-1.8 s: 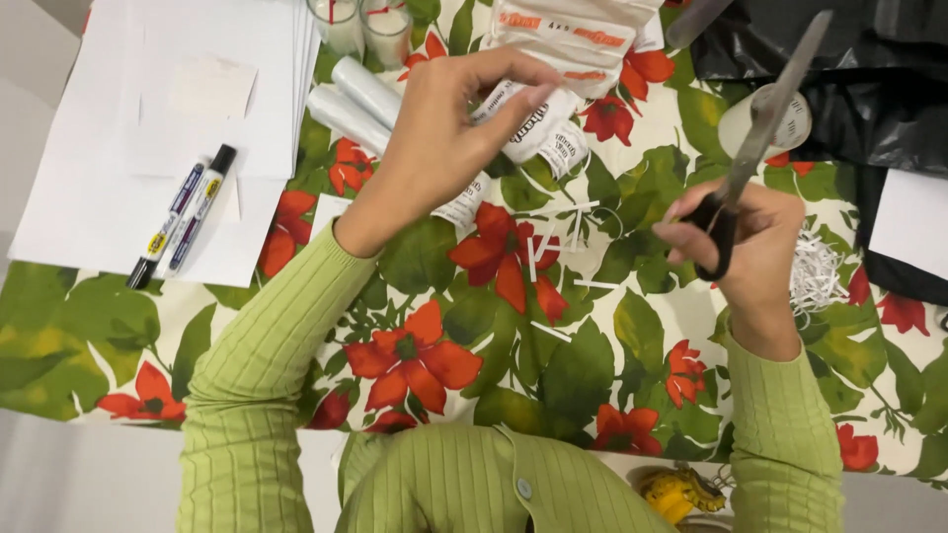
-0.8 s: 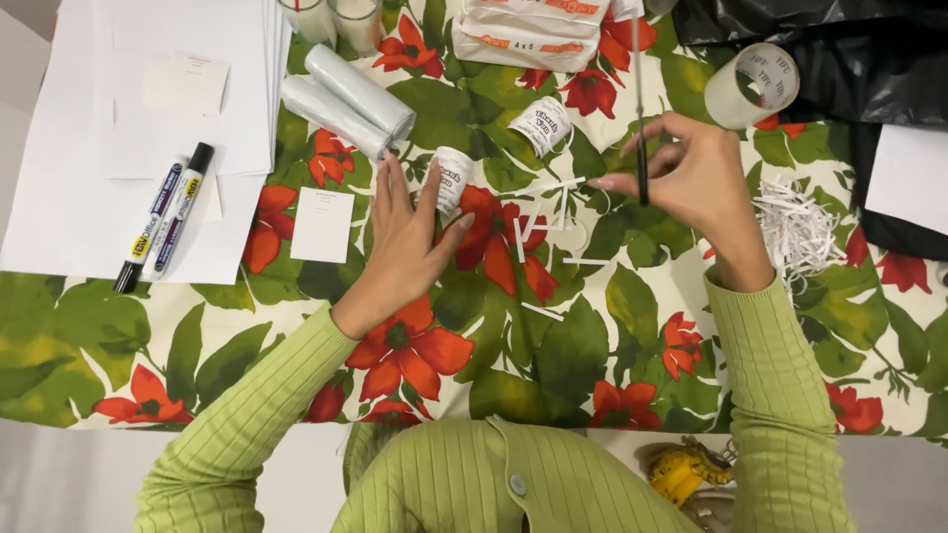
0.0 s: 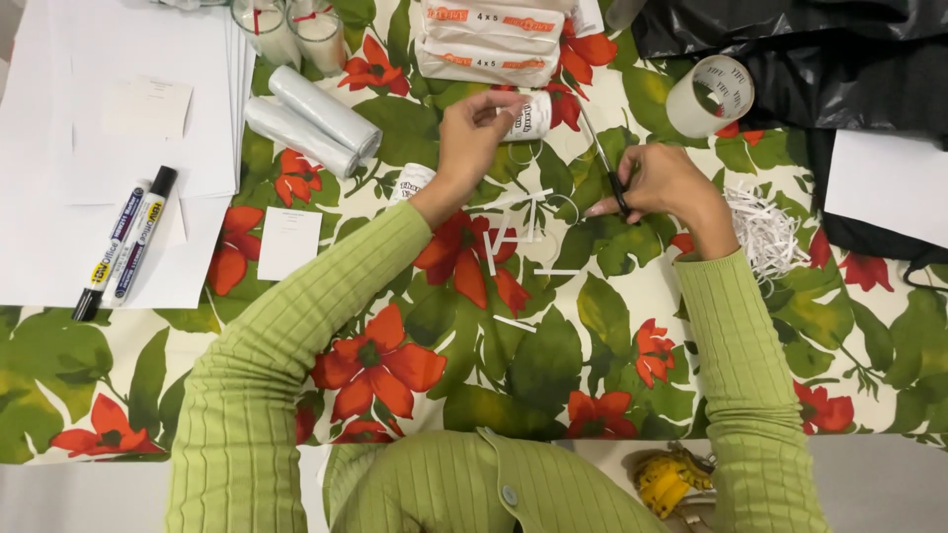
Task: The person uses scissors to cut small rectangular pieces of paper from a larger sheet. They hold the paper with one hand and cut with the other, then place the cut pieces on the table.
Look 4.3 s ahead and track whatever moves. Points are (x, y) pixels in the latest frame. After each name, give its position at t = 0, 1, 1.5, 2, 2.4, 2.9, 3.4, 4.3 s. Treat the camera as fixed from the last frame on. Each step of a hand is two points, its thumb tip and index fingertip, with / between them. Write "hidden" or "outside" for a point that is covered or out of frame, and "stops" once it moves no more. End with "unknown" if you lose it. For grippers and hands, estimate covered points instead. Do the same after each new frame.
black-handled scissors: (607, 166) (609, 190) (558, 186) stops
stack of Thank You labels: (415, 184) (415, 184) (415, 184) (415, 184) (415, 184) (405, 195) (397, 204) (401, 211)
small bunch of Thank You labels: (526, 114) (565, 138) (566, 136) (571, 151) (566, 158) (478, 198) (455, 164) (406, 201)
left hand: (520, 107)/(525, 102) (531, 172)/(541, 149) (539, 170)/(544, 144) (547, 172)/(552, 148) (542, 174)/(541, 126) (465, 186)/(470, 163) (409, 219)/(413, 163) (415, 190)/(423, 198)
right hand: (591, 215)/(621, 192) (587, 214)/(616, 189) (588, 192)/(591, 164) (636, 200)/(625, 191) (574, 198)/(588, 165) (492, 215)/(488, 186) (467, 167)/(465, 142) (413, 212)/(411, 210)

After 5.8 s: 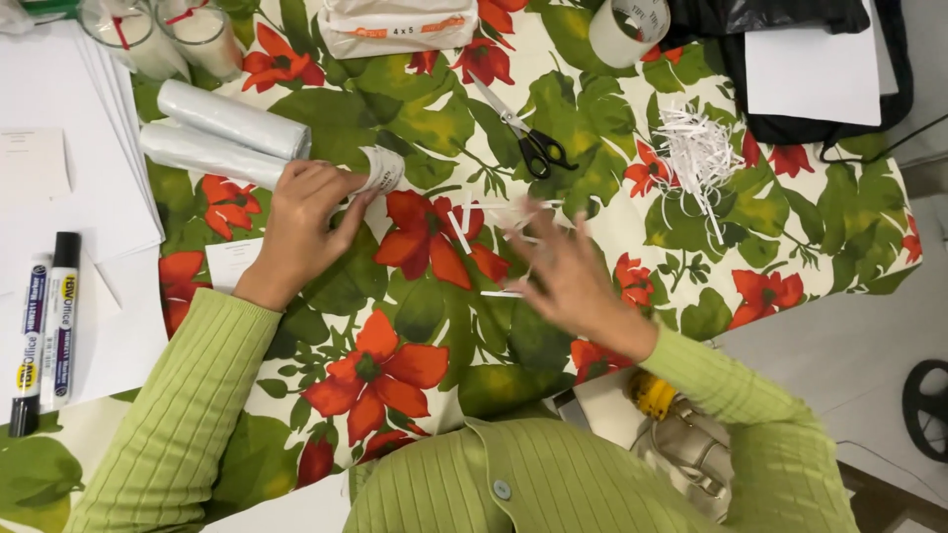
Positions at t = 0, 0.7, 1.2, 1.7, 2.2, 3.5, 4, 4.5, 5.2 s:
stack of Thank You labels: (379, 170) (379, 173) (377, 172) (375, 175) (373, 180) (411, 211) (418, 199) (426, 193) (421, 200)
thin white paper trimmings: (486, 222) (550, 214) (638, 177) (645, 159) hidden hidden hidden hidden hidden
left hand: (371, 192)/(371, 183) (366, 195)/(370, 189) (366, 190)/(363, 189) (367, 196)/(360, 191) (366, 202)/(365, 193) (408, 218)/(410, 218) (422, 216)/(420, 180) (406, 195)/(416, 166) (400, 191)/(403, 175)
right hand: (503, 284)/(499, 225) (528, 244)/(518, 205) (637, 151)/(630, 135) (709, 102)/(699, 49) (533, 125)/(526, 96) (440, 230)/(404, 199) (437, 212)/(423, 192) (438, 199)/(422, 151) (436, 201)/(437, 167)

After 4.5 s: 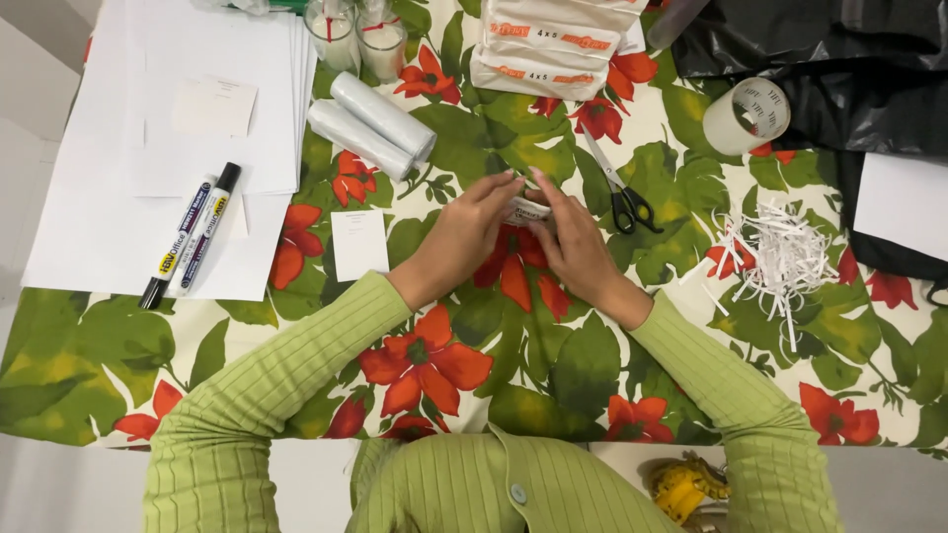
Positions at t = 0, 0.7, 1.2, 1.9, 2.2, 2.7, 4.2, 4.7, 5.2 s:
stack of Thank You labels: (524, 210) (514, 218) (506, 216) stops
white and orange Duraplas pack: hidden hidden hidden (729, 1) (648, 132) (590, 133) stops
white and orange Duraplas pack: outside outside outside outside outside outside hidden (548, 97) (548, 97)
white and orange Duraplas pack: (551, 37) (551, 37) (551, 37) (551, 37) (551, 37) (551, 37) outside outside (651, 43)
left hand: (506, 207)/(523, 185) (498, 205)/(504, 193) (488, 203)/(499, 192) (485, 203)/(494, 195) (483, 207)/(495, 196) (486, 209)/(495, 196) (486, 210)/(495, 201) (486, 207)/(492, 201) (487, 201)/(495, 196)
right hand: (531, 220)/(532, 175) (527, 222)/(537, 194) unknown

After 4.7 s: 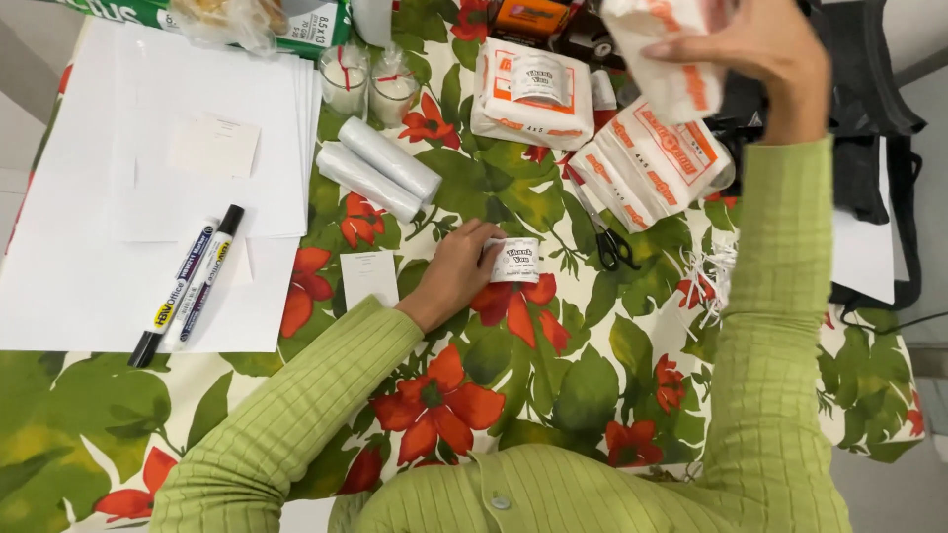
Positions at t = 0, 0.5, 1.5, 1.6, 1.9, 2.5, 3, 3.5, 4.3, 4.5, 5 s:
stack of Thank You labels: (514, 259) (515, 256) (517, 263) (516, 262) (521, 265) (503, 244) (497, 237) stops
white and orange Duraplas pack: (670, 52) (689, 119) (681, 155) stops
curled stack of Thank You labels: (539, 78) (539, 78) (530, 101) (530, 112) (562, 192) (561, 255) (555, 253) (571, 237) (571, 240) (561, 207) (538, 203)
left hand: (500, 245)/(504, 239) (501, 240)/(506, 235) (509, 248)/(512, 241) (509, 248)/(514, 240) (514, 249)/(522, 241) (491, 225)/(499, 217) (489, 218)/(498, 210) stops
right hand: (665, 49)/outside (657, 126)/(680, 22) (526, 132)/(522, 73) (527, 144)/(520, 92) (567, 194)/(542, 161) (552, 291)/(551, 233) (552, 289)/(544, 225) (567, 266)/(559, 203) (561, 267)/(563, 198) (554, 232)/(556, 164) (554, 278)/(560, 233)

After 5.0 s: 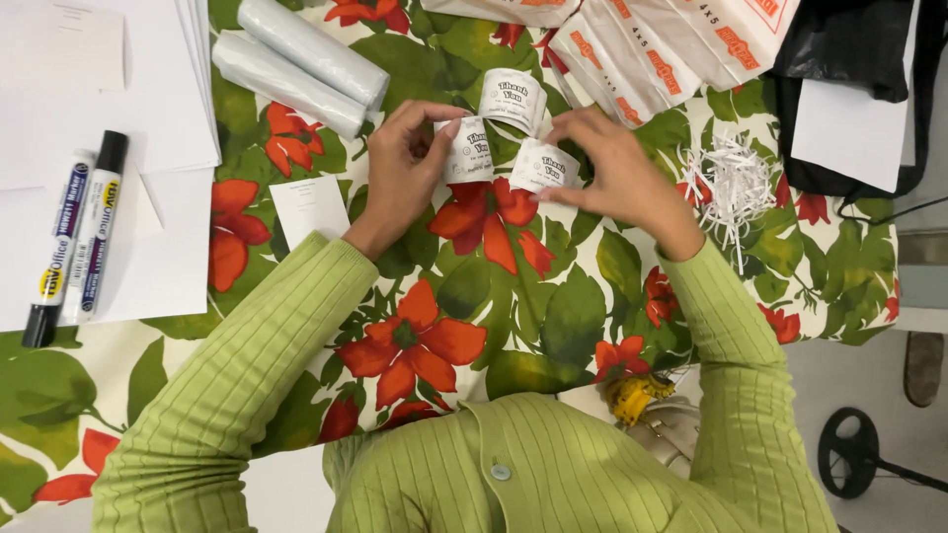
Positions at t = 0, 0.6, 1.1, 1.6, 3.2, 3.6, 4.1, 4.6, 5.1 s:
stack of Thank You labels: (467, 150) (466, 152) (463, 152) (472, 159) (467, 176) (474, 182) (476, 188) stops
white and orange Duraplas pack: (496, 7) (496, 7) (496, 7) (496, 7) outside (560, 97) (643, 136) (685, 212) (599, 254)
curled stack of Thank You labels: (512, 101) (512, 101) (511, 95) (510, 90) outside stops
white Thank You label: (545, 170) (554, 166) (509, 102) (519, 129) (520, 107) stops
white Thank You label: hidden hidden hidden hidden hidden hidden (539, 178) (527, 152) (526, 148)
left hand: (455, 120)/(463, 117) (455, 122)/(463, 119) (452, 123)/(462, 121) (467, 133)/(477, 125) (449, 162)/(453, 152) (458, 169)/(457, 153) (544, 191)/(533, 155) (534, 166)/(533, 116) (527, 165)/(536, 91)
right hand: (536, 195)/(541, 138) (550, 192)/(562, 132) (509, 134)/(495, 94) (490, 167)/(472, 86) outside (578, 166)/outside (640, 215)/(714, 41) (676, 270)/(705, 155) (592, 218)/(580, 138)

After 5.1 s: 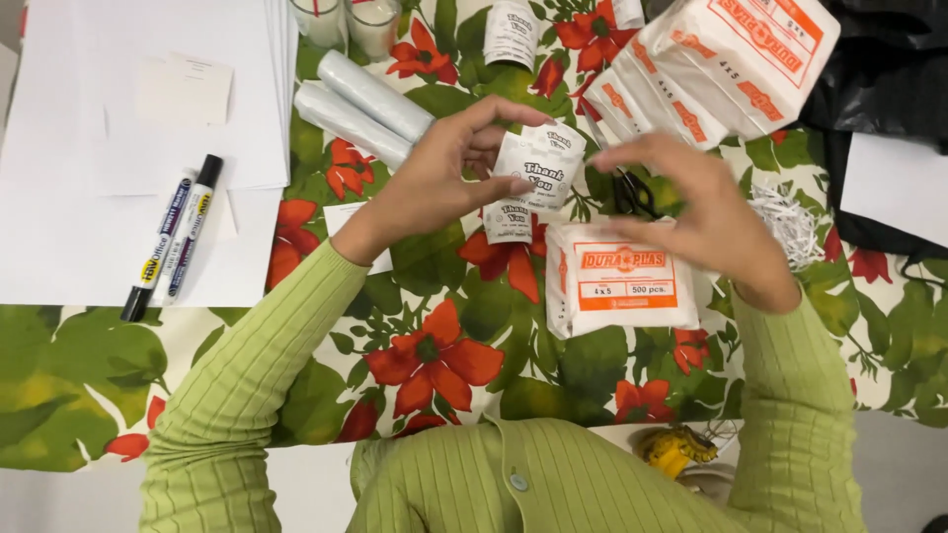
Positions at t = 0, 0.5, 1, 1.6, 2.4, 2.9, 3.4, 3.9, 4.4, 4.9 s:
black-handled scissors: (622, 179) (622, 179) (622, 179) (622, 179) (622, 179) (626, 172) (631, 172) (642, 197) (687, 236) (685, 254)
white and orange Duraplas pack: (621, 278) (621, 278) (621, 278) (612, 277) (482, 328) (498, 329) stops
white Thank You label: (535, 172) (507, 111) (519, 119) (498, 104) (531, 144) (560, 161) (633, 176) (689, 173) (699, 180) (694, 183)
left hand: (535, 187)/(545, 125) (491, 125)/(476, 78) (499, 121)/(492, 93) (494, 101)/(493, 80) (520, 126)/(509, 64) (589, 180)/(585, 142) (656, 200)/(669, 172) (689, 172)/(717, 157) (709, 187)/(726, 156) (704, 192)/(716, 163)
right hand: (597, 238)/(587, 168) (516, 115)/(513, 89) (526, 131)/(531, 84) (619, 339)/(591, 202) (483, 393)/(473, 265) (644, 193)/(647, 171) (649, 205)/(655, 178) (663, 225)/(668, 187) (672, 278)/(686, 244) (672, 297)/(686, 241)

